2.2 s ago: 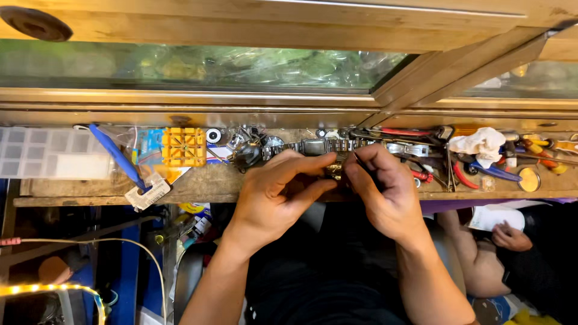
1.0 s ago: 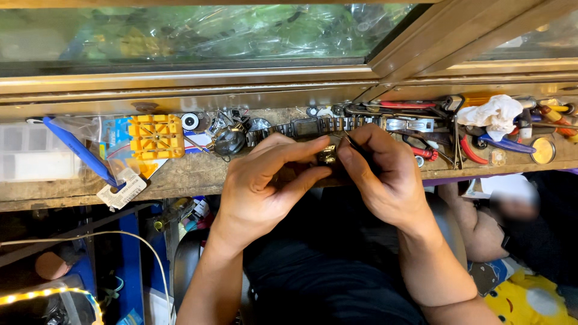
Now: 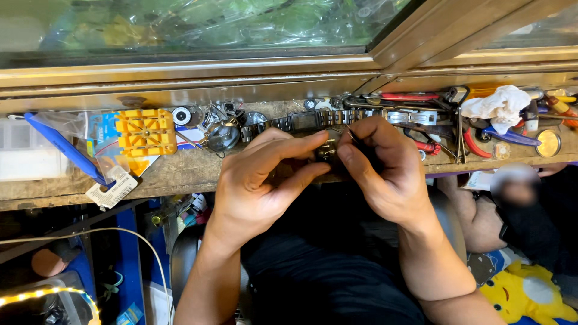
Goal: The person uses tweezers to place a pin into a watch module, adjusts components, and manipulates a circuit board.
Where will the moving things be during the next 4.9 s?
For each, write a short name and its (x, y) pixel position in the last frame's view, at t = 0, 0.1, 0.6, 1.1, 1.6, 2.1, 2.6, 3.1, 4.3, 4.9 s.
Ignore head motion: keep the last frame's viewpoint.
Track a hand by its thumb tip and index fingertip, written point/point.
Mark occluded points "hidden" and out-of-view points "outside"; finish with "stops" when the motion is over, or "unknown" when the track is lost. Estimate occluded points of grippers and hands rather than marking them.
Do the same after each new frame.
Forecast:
small watch module with black dial: (327, 150) (327, 150) (326, 149) (326, 149) (326, 148) (326, 149) (326, 149) (326, 148) (326, 149) (312, 151)
black tweezers: (363, 146) (362, 146) (363, 147) (364, 147) (364, 146) (367, 146) (365, 145) (363, 146) (359, 147) (378, 143)
left hand: (326, 168)/(323, 136) (327, 168)/(321, 135) (327, 166)/(321, 135) (326, 167)/(321, 135) (326, 167)/(322, 133) (327, 167)/(323, 134) (327, 167)/(323, 134) (327, 167)/(322, 134) (327, 167)/(322, 134) (315, 168)/(310, 136)
right hand: (346, 147)/(349, 150) (347, 146)/(352, 153) (344, 147)/(346, 148) (344, 147)/(346, 147) (344, 149)/(345, 143) (344, 149)/(345, 143) (346, 146)/(347, 144) (344, 143)/(345, 149) (345, 147)/(346, 150) (368, 144)/(369, 126)

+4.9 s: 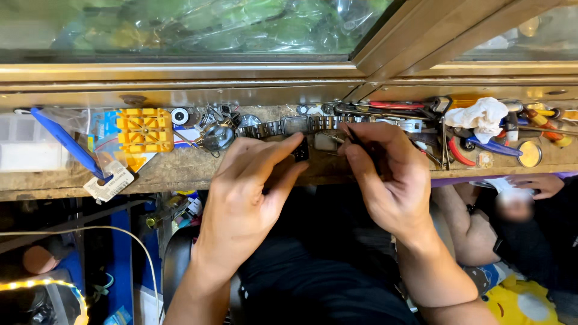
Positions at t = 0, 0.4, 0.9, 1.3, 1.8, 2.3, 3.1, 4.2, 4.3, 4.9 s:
small watch module with black dial: (301, 151) (290, 161) (285, 161) (286, 161) (287, 160) (289, 164) hidden (306, 176) (307, 173) (285, 162)
black tweezers: (363, 146) (345, 169) (340, 169) (336, 166) (338, 168) (344, 167) (343, 162) (346, 185) (347, 182) (350, 147)
left hand: (303, 168)/(298, 137) (293, 175)/(287, 148) (289, 176)/(283, 148) (289, 177)/(282, 150) (291, 174)/(287, 147) (302, 167)/(296, 145) (304, 158)/(304, 151) (304, 182)/(304, 171) (302, 180)/(303, 166) (287, 173)/(273, 145)
right hand: (354, 147)/(355, 130) (342, 174)/(339, 160) (333, 172)/(327, 157) (334, 171)/(325, 157) (333, 170)/(324, 160) (337, 169)/(328, 159) (340, 167)/(336, 156) (326, 180)/(328, 172) (327, 177)/(328, 169) (356, 140)/(358, 143)

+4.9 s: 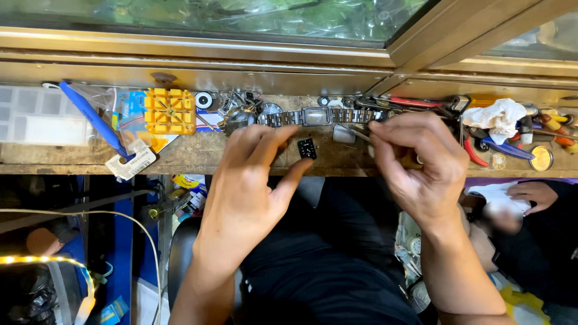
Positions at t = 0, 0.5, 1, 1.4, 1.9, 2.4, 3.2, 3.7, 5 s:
small watch module with black dial: (307, 149) (306, 150) (305, 152) (305, 152) (296, 152) (302, 149) (316, 151) stops
black tweezers: (370, 138) (352, 146) (350, 148) (355, 147) (355, 141) (366, 138) (365, 152) (362, 153) (359, 153)
left hand: (308, 161)/(296, 132) (308, 162)/(303, 140) (306, 163)/(299, 141) (306, 164)/(299, 142) (300, 163)/(292, 142) (303, 163)/(297, 140) (318, 166)/(315, 136) stops
right hand: (377, 132)/(379, 134) (337, 154)/(327, 145) (332, 158)/(325, 148) (334, 156)/(327, 146) (337, 148)/(332, 141) (351, 145)/(348, 134) (335, 149)/(339, 146) (338, 148)/(340, 145) (340, 147)/(341, 146)

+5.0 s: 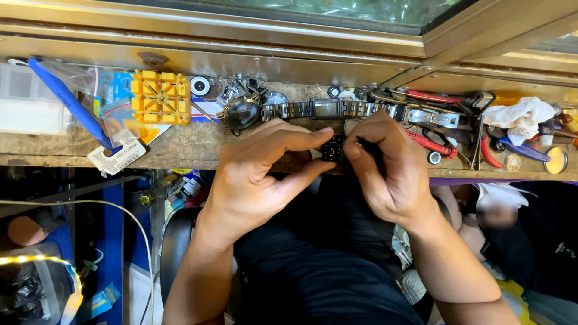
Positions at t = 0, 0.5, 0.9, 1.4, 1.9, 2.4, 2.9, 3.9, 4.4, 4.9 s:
small watch module with black dial: (332, 149) (331, 147) (334, 148) (326, 150) (316, 152) (319, 154) (312, 151) (331, 149) stops
black tweezers: (373, 152) (376, 154) (370, 158) (351, 169) (358, 168) (357, 163) stops
left hand: (332, 166)/(329, 135) (333, 164)/(327, 130) (333, 164)/(329, 133) (328, 157)/(320, 137) (316, 166)/(311, 135) (319, 168)/(311, 139) (312, 164)/(303, 134) (331, 157)/(324, 135) stops
right hand: (353, 144)/(353, 143) (354, 145)/(354, 133) (353, 144)/(352, 150) (356, 149)/(351, 145) (352, 155)/(356, 143) (341, 150)/(359, 144) (359, 154)/(359, 148) (356, 148)/(351, 146) (352, 143)/(351, 151) (353, 144)/(351, 147)

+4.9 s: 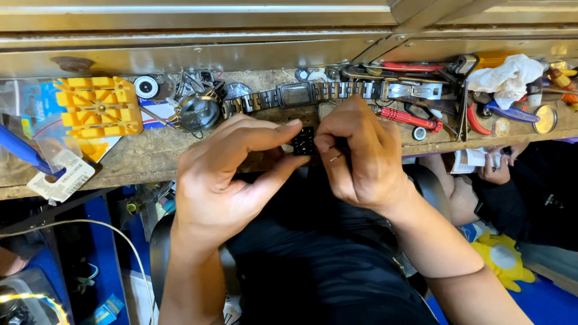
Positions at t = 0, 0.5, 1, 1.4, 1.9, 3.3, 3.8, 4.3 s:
black tweezers: (338, 154) (348, 149) (346, 151) (351, 145) (362, 143) (346, 146) (347, 145) (356, 141)
right hand: (328, 133)/(326, 138) (328, 133)/(323, 132) (333, 136)/(329, 141) (327, 135)/(325, 128) (317, 134)/(323, 125) (319, 133)/(319, 126) (322, 133)/(321, 128) (322, 134)/(326, 120)

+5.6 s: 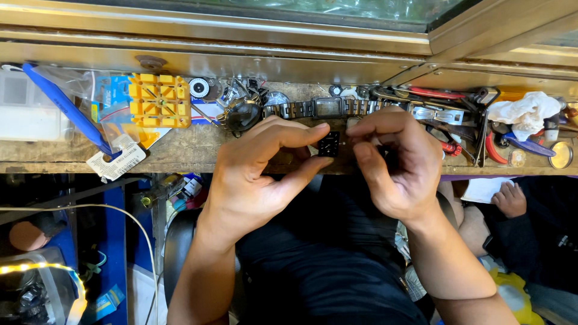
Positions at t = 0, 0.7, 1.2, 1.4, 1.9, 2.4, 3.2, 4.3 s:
black tweezers: (386, 152) (382, 153) (377, 157) (384, 157) (379, 160) stops
left hand: (328, 161)/(325, 132) (329, 161)/(326, 134) (330, 161)/(327, 134) (328, 161)/(326, 132) (332, 160)/(329, 123) (327, 142)/(329, 135) (319, 140)/(321, 133) (320, 140)/(324, 129)
right hand: (361, 142)/(358, 136) (358, 139)/(354, 141) (353, 141)/(353, 145) (359, 141)/(355, 139) (354, 142)/(354, 140) (358, 134)/(355, 144) (350, 138)/(352, 136) (349, 141)/(352, 137)

